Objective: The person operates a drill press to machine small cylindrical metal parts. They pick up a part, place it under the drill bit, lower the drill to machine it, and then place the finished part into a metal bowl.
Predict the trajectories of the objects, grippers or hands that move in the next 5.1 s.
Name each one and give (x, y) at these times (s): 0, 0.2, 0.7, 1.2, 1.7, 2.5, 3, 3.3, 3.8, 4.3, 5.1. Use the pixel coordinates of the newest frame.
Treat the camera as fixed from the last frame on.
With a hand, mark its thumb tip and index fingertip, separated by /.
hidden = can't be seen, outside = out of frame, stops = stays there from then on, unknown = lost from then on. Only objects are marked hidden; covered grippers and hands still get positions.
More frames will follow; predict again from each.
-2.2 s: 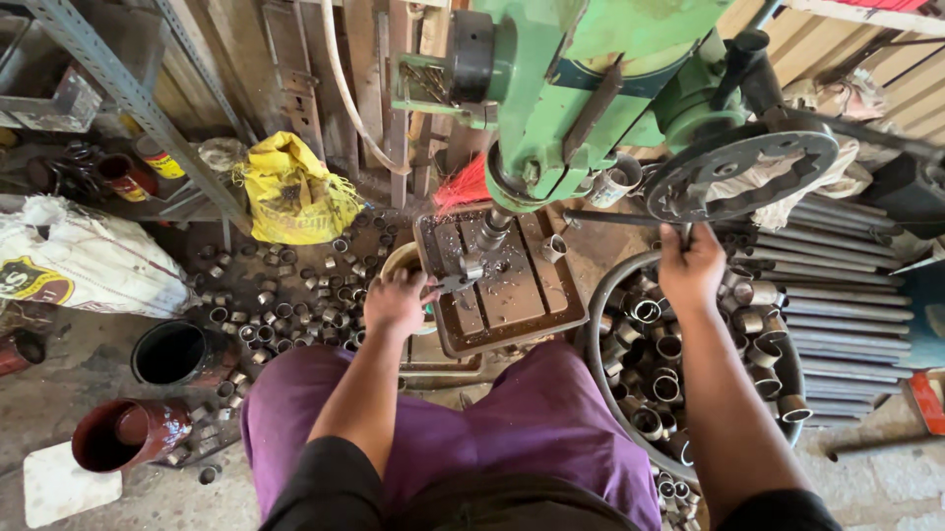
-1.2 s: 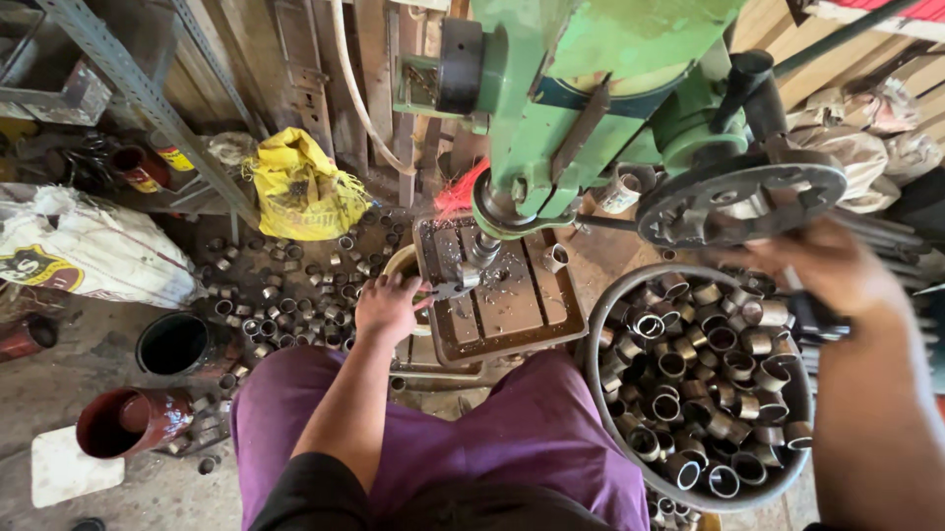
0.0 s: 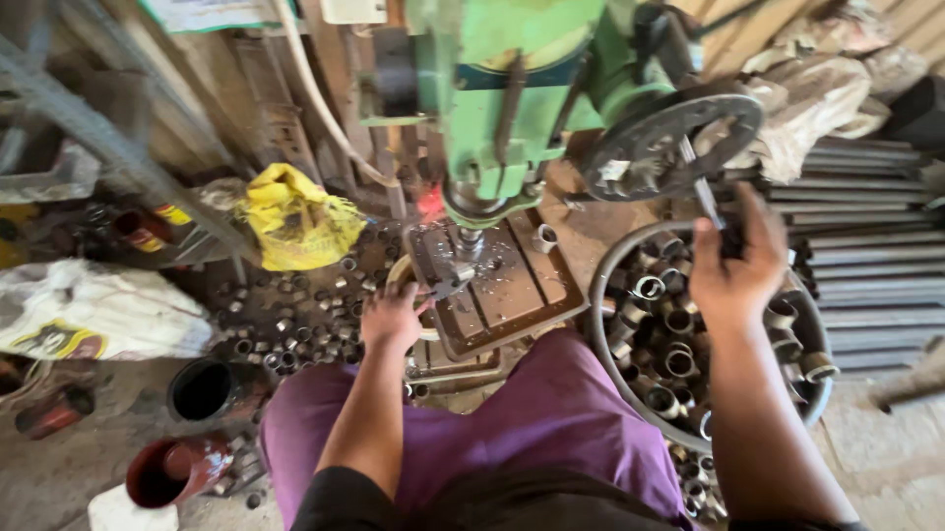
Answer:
red-handled pliers: (439, 292) (434, 290) (437, 286) (434, 299) hidden hidden (498, 322) (511, 331) (491, 328) (450, 294) (449, 294)
drill press feed wheel with lever handles: (673, 148) (695, 147) (695, 147) (695, 147) (695, 147) (695, 147) (695, 147) (695, 147) (695, 147) (691, 142) (702, 149)
short metal sleeve: hidden hidden hidden hidden (672, 319) (621, 288) (579, 306) (562, 314) (520, 317) (473, 270) (474, 272)
left hand: (420, 295)/(414, 297) (426, 300)/(413, 288) (431, 301)/(409, 289) (417, 330)/(420, 304) (347, 356)/(315, 342) (339, 366)/(324, 348) (474, 340)/(480, 324) (483, 346)/(485, 323) (473, 337)/(463, 313) (439, 304)/(426, 297) (440, 305)/(426, 296)
right hand: (709, 221)/(738, 194) (789, 231)/(942, 199) (738, 271)/(723, 266) (643, 342)/(639, 323) (682, 301)/(677, 301) (645, 274)/(619, 279) (583, 322)/(575, 284) (563, 336)/(560, 294) (561, 316)/(564, 278) (812, 230)/(821, 212) (736, 204)/(730, 192)

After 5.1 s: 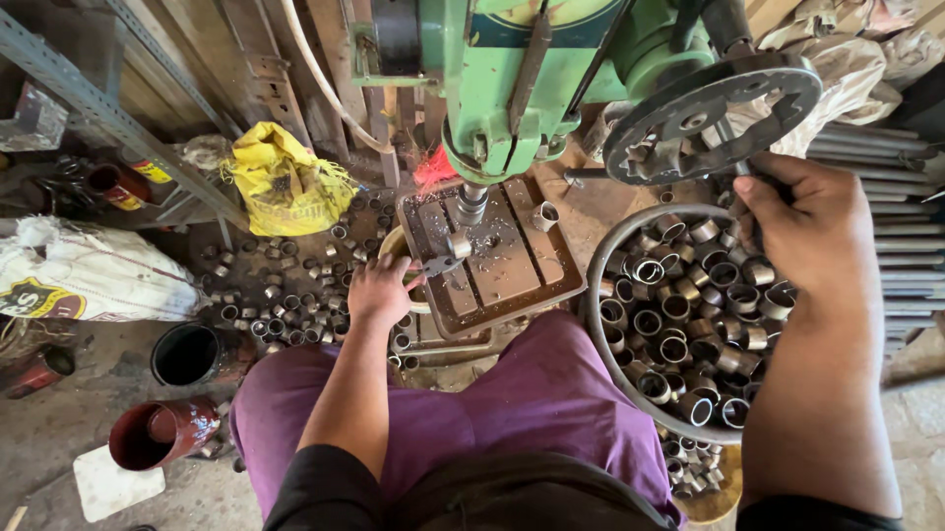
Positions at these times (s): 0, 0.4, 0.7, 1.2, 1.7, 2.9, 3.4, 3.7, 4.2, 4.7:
right hand: (739, 183)/(733, 169) (699, 185)/(702, 174) (692, 185)/(695, 180) (686, 184)/(689, 182) (679, 180)/(685, 172) outside (709, 203)/(706, 186) (714, 197)/(707, 199) (675, 191)/(676, 169) (815, 221)/outside

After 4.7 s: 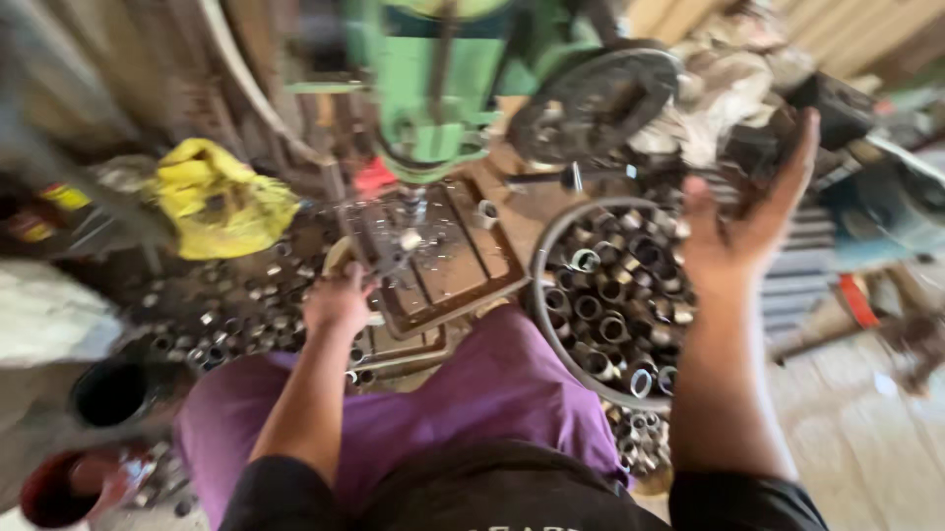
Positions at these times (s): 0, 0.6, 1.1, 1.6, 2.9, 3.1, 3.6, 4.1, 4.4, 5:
red-handled pliers: (384, 265) (384, 276) (336, 289) hidden (450, 310) (421, 299) (390, 275) stops
drill press feed wheel with lever handles: (594, 106) (594, 106) (594, 106) (594, 106) (594, 106) (594, 106) (613, 115) (620, 115) (610, 115) (610, 121)
short metal sleeve: (409, 239) (402, 247) (353, 253) hidden hidden hidden hidden hidden hidden hidden
short metal sleeve: hidden hidden hidden (596, 283) (487, 286) (452, 275) (414, 255) stops
left hand: (375, 285)/(357, 279) (379, 293)/(356, 281) (327, 310)/(321, 307) (296, 355)/(263, 337) (421, 326)/(425, 303) (403, 314)/(390, 299) (379, 287)/(364, 283) stops
right hand: (703, 192)/(815, 146) (598, 278)/(603, 267) (566, 310)/(570, 298) (609, 266)/(609, 268) (490, 275)/(487, 267) (500, 272)/(504, 252) (762, 117)/(754, 120) (635, 185)/(635, 155) (613, 186)/(613, 181) (607, 188)/(608, 180)

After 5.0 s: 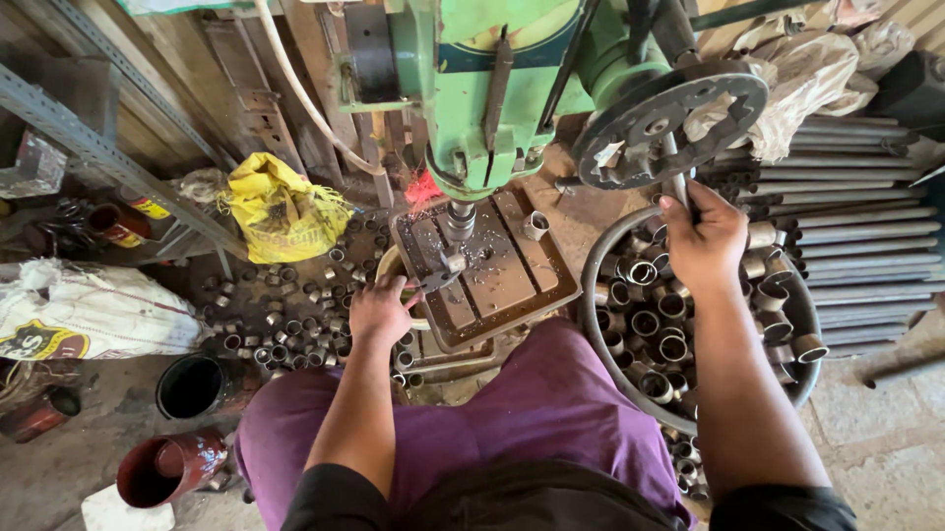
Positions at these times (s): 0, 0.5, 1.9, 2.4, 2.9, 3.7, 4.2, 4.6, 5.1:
red-handled pliers: (431, 282) (431, 285) (433, 289) (431, 287) (433, 289) (428, 282) (421, 281) (401, 282) (437, 300)
drill press feed wheel with lever handles: (669, 125) (675, 124) (697, 134) (677, 133) (670, 134) (644, 123) (670, 113) stops
short metal sleeve: (455, 261) (456, 264) (458, 267) (454, 266) (457, 267) (451, 262) (446, 256) (424, 256) hidden
left hand: (419, 296)/(404, 288) (420, 297)/(407, 291) (421, 300)/(407, 296) (419, 301)/(400, 294) (422, 298)/(405, 296) (419, 296)/(405, 290) (412, 297)/(400, 286) (382, 317)/(375, 296) (323, 349)/(288, 338)
right hand: (664, 197)/(665, 187) (660, 198)/(662, 185) (691, 30)/(660, 44) (667, 6)/outside (676, 199)/(682, 133) (637, 175)/(640, 159) (750, 195)/(934, 126) (734, 242)/(732, 236) (640, 330)/(631, 315)

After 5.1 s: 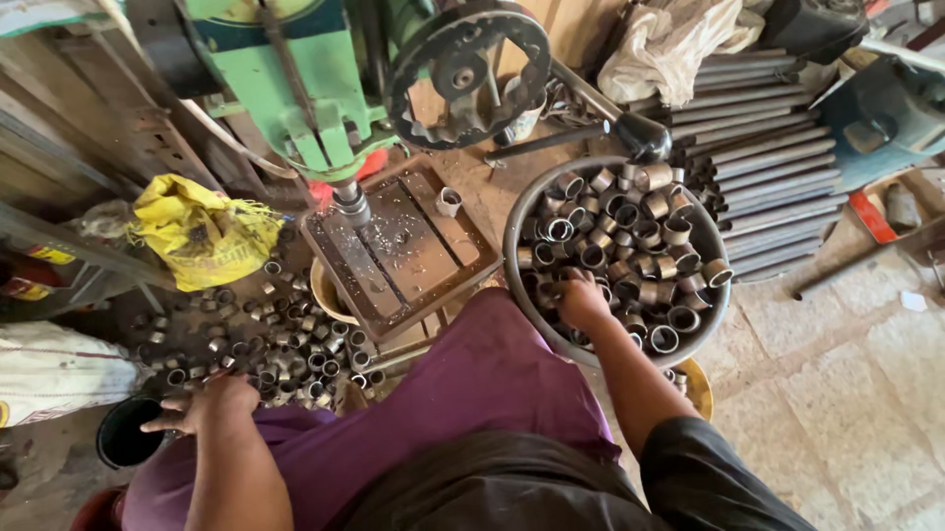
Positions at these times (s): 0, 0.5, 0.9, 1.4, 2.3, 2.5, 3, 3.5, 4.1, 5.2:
red-handled pliers: (351, 303) (392, 315) (414, 317) (407, 315) (347, 287) stops
drill press feed wheel with lever handles: (467, 77) (467, 77) (467, 77) (467, 77) (483, 96) (493, 96) (487, 96) (498, 96) (503, 94) (460, 95)
short metal sleeve: (551, 291) (499, 274) (460, 286) (437, 284) (367, 260) stops
left hand: (248, 373)/(210, 369) (373, 349)/(379, 315) (391, 338)/(394, 325) (372, 337)/(371, 316) (338, 301)/(328, 294) (337, 300)/(325, 294) (340, 302)/(322, 293) (340, 301)/(328, 299) (339, 303)/(325, 301) (338, 299)/(319, 293)
right hand: (557, 296)/(547, 284) (512, 265)/(498, 255) (461, 274)/(460, 277) (456, 272)/(459, 261) (541, 167)/(534, 151) (535, 172)/(540, 172) (527, 167)/(528, 162) (522, 168)/(521, 163) (518, 163)/(521, 158) outside

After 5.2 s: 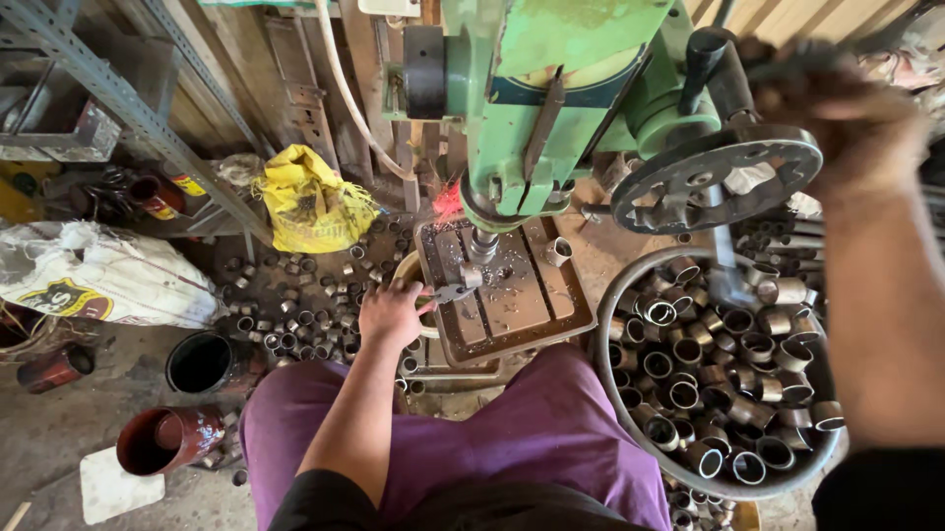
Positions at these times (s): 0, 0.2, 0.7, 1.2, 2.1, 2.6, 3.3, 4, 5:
red-handled pliers: (446, 294) (448, 291) (445, 293) (445, 293) (410, 291) (428, 301) (459, 318) (509, 337) (447, 291)
drill press feed wheel with lever handles: (715, 178) (716, 177) (712, 176) (707, 169) (734, 173) (734, 173) (734, 173) (734, 173) (726, 179)
short metal sleeve: (471, 276) (471, 275) (471, 276) (470, 274) (435, 266) hidden hidden hidden hidden
short metal sleeve: hidden hidden hidden hidden hidden (670, 390) (596, 326) (554, 318) (473, 273)
left hand: (432, 302)/(415, 290) (434, 301)/(418, 293) (433, 304)/(417, 296) (432, 306)/(418, 298) (385, 324)/(386, 298) (311, 352)/(273, 333) (428, 344)/(445, 334) (484, 349)/(487, 325) (436, 302)/(425, 288)
right hand: (792, 84)/(782, 19) (759, 187)/(745, 142) (709, 226)/(711, 212) (686, 220)/(688, 196) (721, 337)/(727, 337) (669, 408)/(668, 397) (612, 331)/(600, 307) (562, 320)/(555, 305) (746, 245)/(750, 228)

